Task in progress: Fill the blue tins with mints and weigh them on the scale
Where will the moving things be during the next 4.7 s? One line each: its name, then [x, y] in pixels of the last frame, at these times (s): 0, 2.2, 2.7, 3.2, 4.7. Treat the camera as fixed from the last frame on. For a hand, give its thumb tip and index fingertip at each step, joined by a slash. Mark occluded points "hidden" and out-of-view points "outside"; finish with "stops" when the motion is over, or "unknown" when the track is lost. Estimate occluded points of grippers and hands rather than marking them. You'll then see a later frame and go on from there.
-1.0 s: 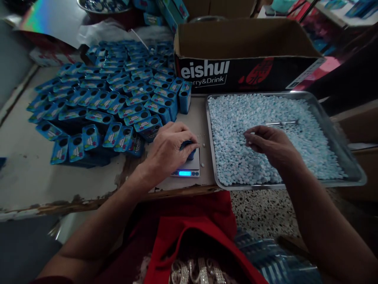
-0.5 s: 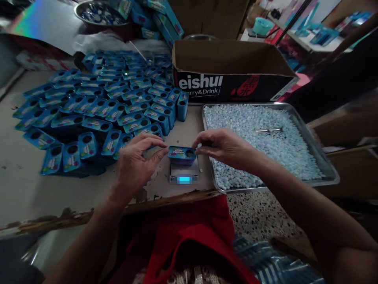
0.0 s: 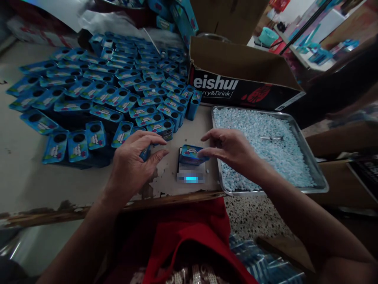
blue mint tin: [193, 155] outside outside hidden hidden
blue mint tin: [56, 148] [56, 148] [54, 154] hidden [197, 156]
left hand: [165, 149]/[165, 145] outside [76, 165]/[62, 143] unknown

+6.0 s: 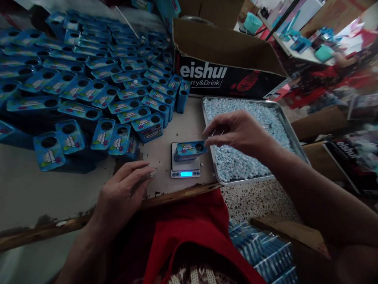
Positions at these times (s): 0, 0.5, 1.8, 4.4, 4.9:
blue mint tin: [190, 151] [190, 151] [190, 151] outside hidden
left hand: [149, 179]/[153, 171] [151, 183]/[158, 177] [154, 180]/[156, 176] outside [72, 168]/[19, 144]
right hand: [206, 141]/[207, 136] [206, 142]/[206, 146] [223, 137]/[226, 140] unknown

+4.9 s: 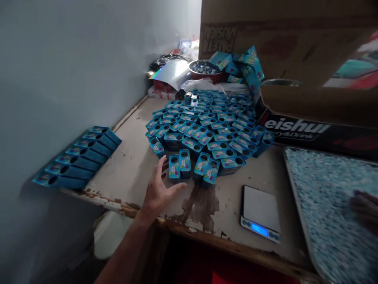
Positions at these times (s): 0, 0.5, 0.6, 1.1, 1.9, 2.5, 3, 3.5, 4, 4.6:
blue mint tin: [174, 168] [235, 212] [271, 210] [277, 203] stops
left hand: [180, 179]/[166, 156] [241, 219]/[242, 197] [263, 216]/[265, 197] [237, 209]/[239, 191] [225, 206]/[232, 199] [228, 208]/[233, 198] [226, 206]/[231, 198] [232, 211]/[240, 205] [240, 217]/[247, 210] [232, 219]/[237, 209]

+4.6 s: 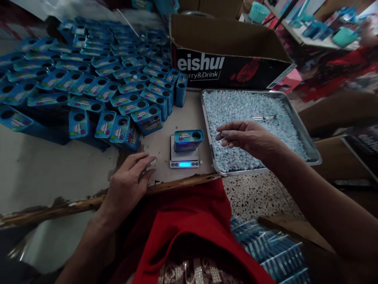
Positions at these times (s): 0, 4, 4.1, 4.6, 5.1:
right hand: [221, 135]/[219, 132] [239, 129]/[241, 126] [237, 128]/[240, 128] [194, 140]/[195, 139] [187, 146]/[185, 140]

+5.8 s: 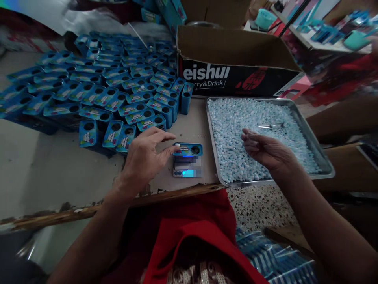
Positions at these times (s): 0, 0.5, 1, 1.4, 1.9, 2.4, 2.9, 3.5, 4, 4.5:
left hand: [175, 145]/[175, 139] [197, 148]/[199, 144] [153, 146]/[152, 142] [137, 150]/[135, 144] [148, 158]/[147, 149] [151, 158]/[151, 148] [160, 158]/[159, 145] [161, 158]/[160, 145] stops
right hand: [246, 137]/[249, 131] [248, 141]/[250, 141] [233, 142]/[230, 141] [204, 146]/[204, 144] [194, 149]/[191, 149] [212, 135]/[213, 137] [222, 136]/[221, 137] [217, 140]/[212, 133] [212, 144]/[208, 136] [200, 143]/[197, 140]

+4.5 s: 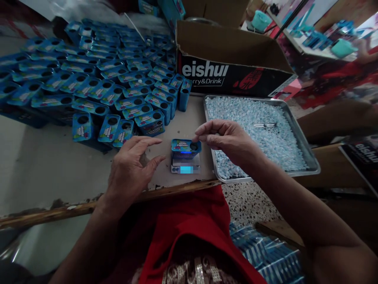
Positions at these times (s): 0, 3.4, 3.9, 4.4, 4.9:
right hand: [200, 139]/[198, 135] [211, 125]/[212, 123] [230, 128]/[226, 128] [241, 133]/[242, 134] [200, 145]/[195, 146]

